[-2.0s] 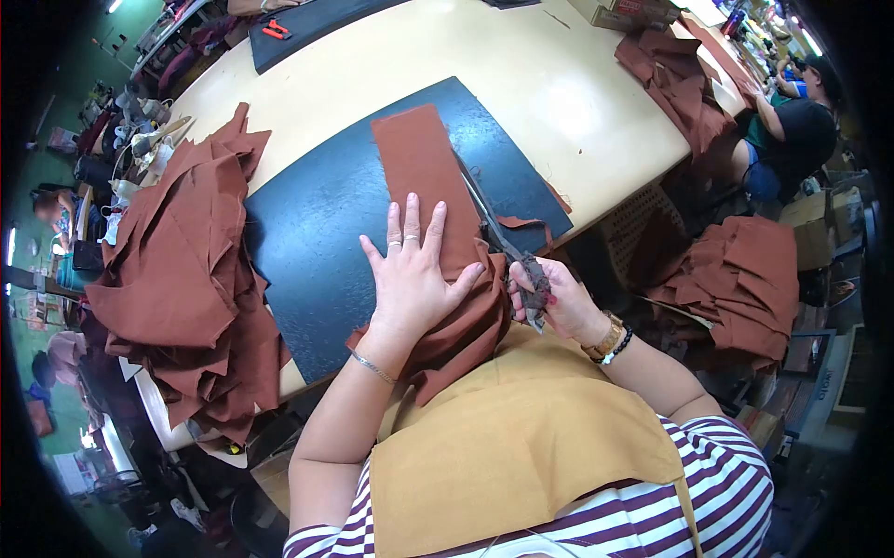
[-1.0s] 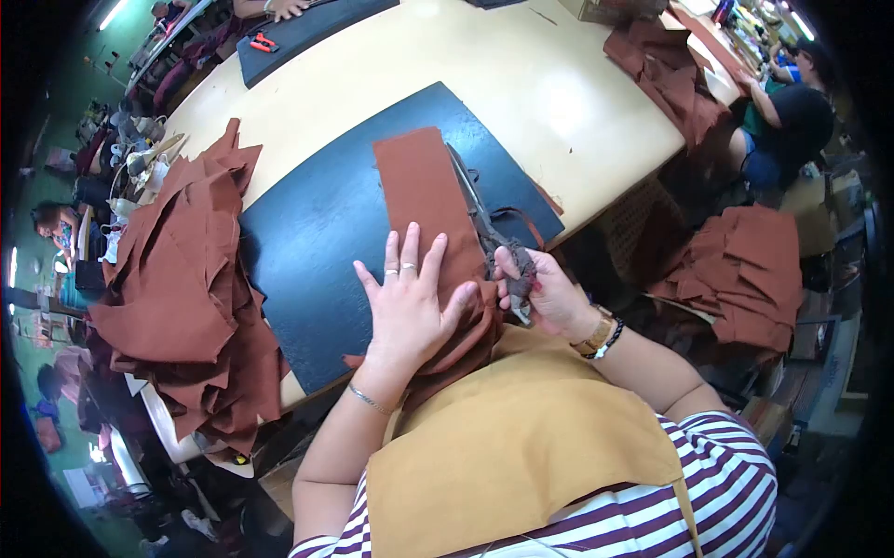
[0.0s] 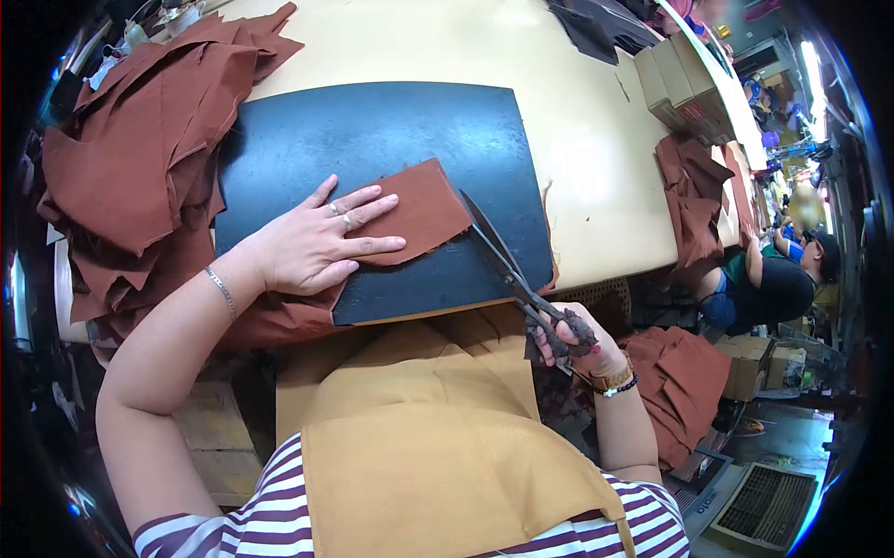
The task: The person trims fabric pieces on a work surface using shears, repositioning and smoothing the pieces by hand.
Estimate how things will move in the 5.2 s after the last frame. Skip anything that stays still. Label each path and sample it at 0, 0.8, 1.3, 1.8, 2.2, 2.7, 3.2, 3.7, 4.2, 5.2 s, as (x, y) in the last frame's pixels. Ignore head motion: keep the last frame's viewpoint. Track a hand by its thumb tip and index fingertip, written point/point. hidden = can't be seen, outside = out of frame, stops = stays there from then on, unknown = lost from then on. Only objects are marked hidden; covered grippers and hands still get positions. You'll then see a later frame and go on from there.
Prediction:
large metal shears with cloth-wrapped handles: (520, 286) (519, 285) (520, 287) (515, 281) (518, 279) (587, 213) (612, 196) (599, 185) stops
rust-brown fabric piece: (372, 260) (357, 264) (366, 267) (368, 268) (365, 264) (331, 254) (354, 212) (311, 177) (152, 116) (152, 116)
rust-brown fabric piece: hidden hidden hidden hidden hidden hidden hidden hidden (683, 383) (712, 260)
right hand: (556, 327)/(541, 334) (546, 329)/(543, 334) (542, 328)/(540, 334) (534, 320)/(533, 325) (534, 318)/(538, 326) (599, 240)/(584, 251) (608, 215)/(601, 215) (611, 231)/(623, 217) (663, 387)/(677, 382) (681, 220)/(682, 215)

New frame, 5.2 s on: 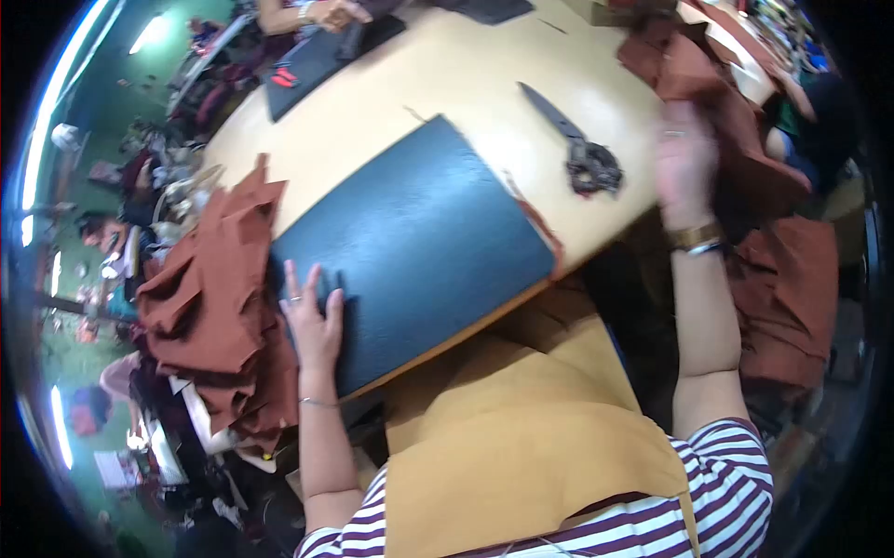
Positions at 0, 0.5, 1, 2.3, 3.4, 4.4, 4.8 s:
rust-brown fabric piece: (719, 133) (352, 250) (354, 269) (369, 236) (350, 229) (337, 263) (358, 286)
left hand: (335, 293)/(315, 268) (344, 305)/(317, 274) (359, 325)/(336, 291) (381, 279)/(348, 224) (345, 274)/(305, 229) (461, 239)/(451, 193) (325, 273)/(294, 242)
right hand: (657, 114)/(657, 108) (463, 291)/(458, 286) (482, 218)/(484, 210) (403, 216)/(412, 189) (587, 159)/(592, 145) (601, 172)/(610, 166) (599, 173)/(606, 170)

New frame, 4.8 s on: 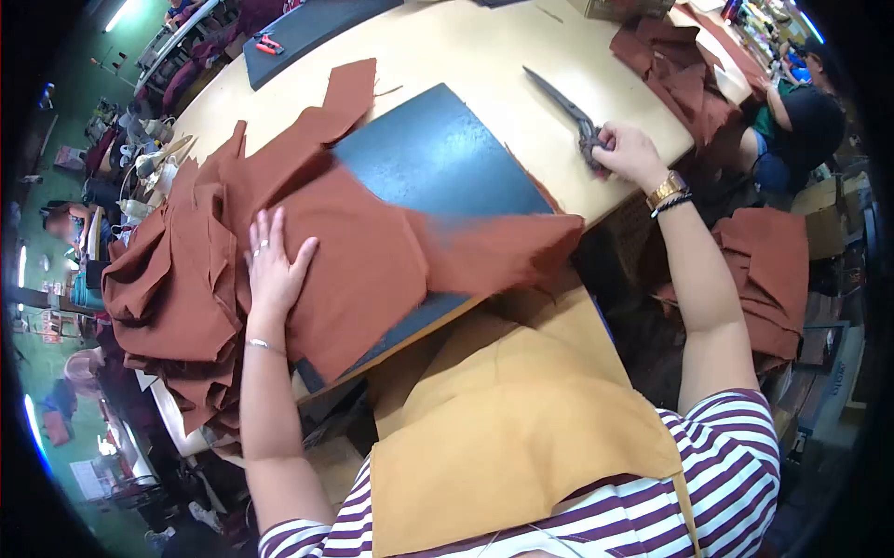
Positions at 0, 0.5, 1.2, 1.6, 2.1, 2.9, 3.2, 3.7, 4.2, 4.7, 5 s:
large metal shears with cloth-wrapped handles: (581, 123) (584, 125) (584, 125) (577, 120) (588, 139) (558, 249) (556, 246) (553, 243) stops
rust-brown fabric piece: (349, 258) (369, 298) (355, 296) (330, 291) (324, 293) (312, 295) (314, 291) (314, 294) (314, 298) stops
left hand: (313, 244)/(279, 210) (360, 316)/(323, 257) (373, 340)/(318, 296) (465, 209)/(457, 158) (441, 204)/(444, 166) (423, 265)/(450, 237) (425, 266)/(452, 238) unknown
right hand: (598, 150)/(604, 149) (536, 209)/(540, 174) (487, 134)/(483, 122) (598, 136)/(599, 126) (595, 166)/(599, 168) (592, 287)/(596, 288) (589, 289)/(598, 285) (589, 282)/(597, 283) (590, 280)/(597, 281) (581, 275)/(590, 278) (587, 281)/(596, 282)

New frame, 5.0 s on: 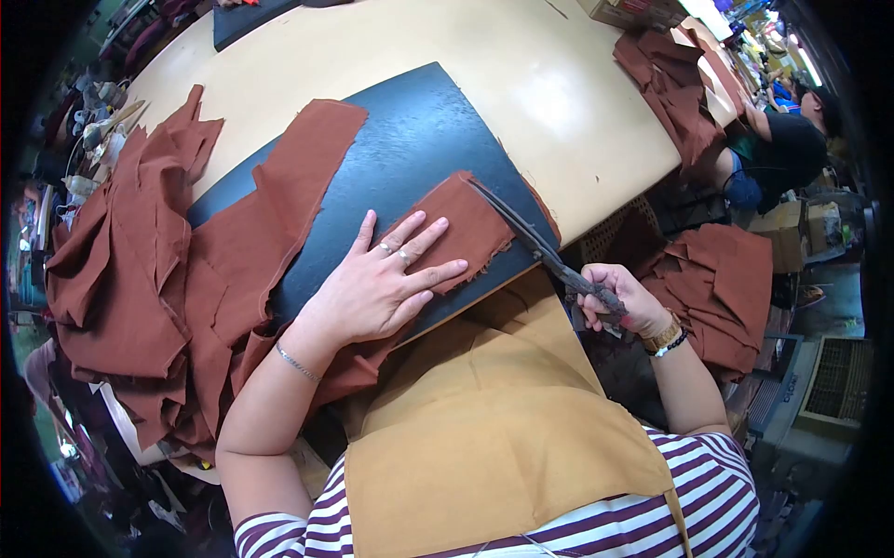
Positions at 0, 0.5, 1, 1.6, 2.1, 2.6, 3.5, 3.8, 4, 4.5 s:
large metal shears with cloth-wrapped handles: (548, 257) (556, 240) (616, 214) (612, 227) (641, 239) (574, 267) (527, 290) (535, 304) (537, 296) (519, 320)
rust-brown fabric piece: (272, 314) (269, 311) (326, 234) (423, 196) (328, 123) (292, 127) (380, 119) (394, 101) (404, 122) (420, 112)
left hand: (425, 292)/(460, 265) (430, 293)/(464, 266) (525, 142)/(519, 77) (449, 275)/(437, 198) (265, 165)/(252, 119) (223, 203)/(212, 152) (473, 349)/(488, 319) (430, 287)/(420, 237) (452, 355)/(428, 315) (443, 147)/(450, 121)
right hand: (581, 301)/(587, 300) (585, 282)/(588, 282) (647, 250)/(620, 263) (618, 240)/(603, 253) (616, 271)/(616, 270) (562, 319)/(569, 312) (569, 313)/(554, 324) (554, 332)/(552, 338) (544, 328)/(550, 334) (526, 360)/(547, 342)

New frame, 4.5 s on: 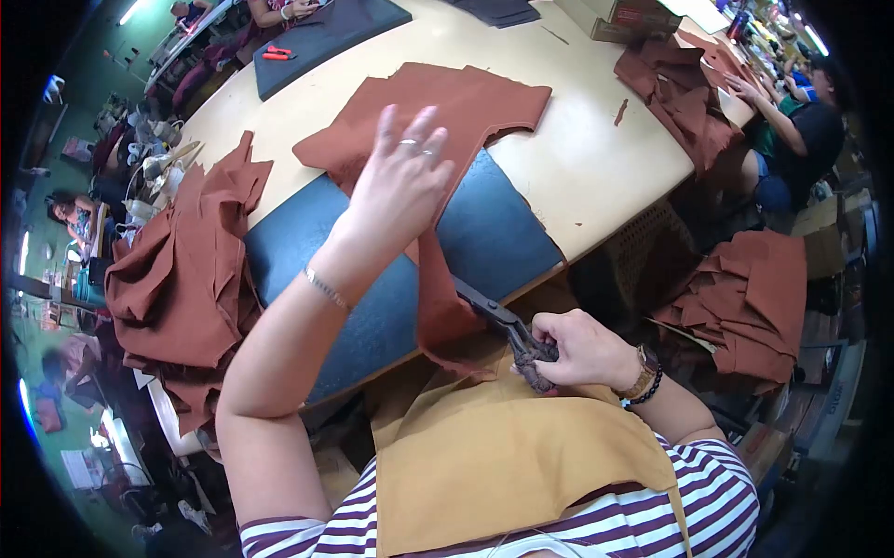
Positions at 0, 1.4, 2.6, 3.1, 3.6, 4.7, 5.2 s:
large metal shears with cloth-wrapped handles: (508, 324) (473, 300) (476, 311) (477, 307) (477, 304) (475, 302) (475, 294)
rust-brown fabric piece: (419, 153) (343, 240) hidden hidden hidden (357, 249) (363, 243)
left hand: (440, 181)/(445, 159) (412, 299)/(365, 232) unknown
right hand: (525, 364)/(546, 349) (504, 322)/(504, 342) (496, 340)/(503, 350) (492, 334)/(496, 342) (488, 332)/(489, 337) (483, 323)/(486, 330) (487, 316)/(488, 326)

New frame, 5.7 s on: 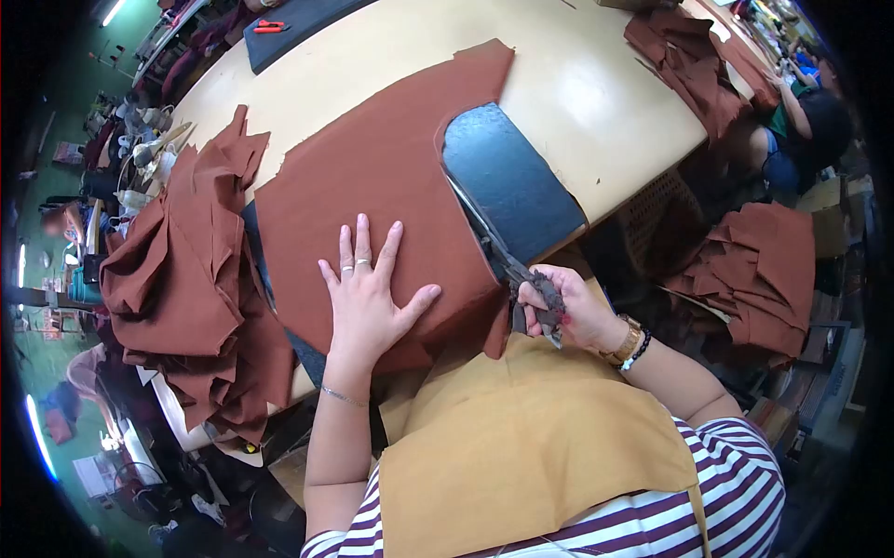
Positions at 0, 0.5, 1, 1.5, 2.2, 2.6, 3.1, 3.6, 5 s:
rust-brown fabric piece: (377, 213) (383, 215) (393, 223) (392, 232) (405, 237) (401, 242) (403, 246) (407, 260) (400, 245)
left hand: (434, 291)/(396, 227) (444, 306)/(403, 240) (417, 250)/(387, 180) (426, 275)/(392, 199) (422, 234)/(413, 158) (430, 242)/(399, 168) (439, 255)/(397, 181) (408, 221)/(396, 189) (411, 195)/(395, 153)

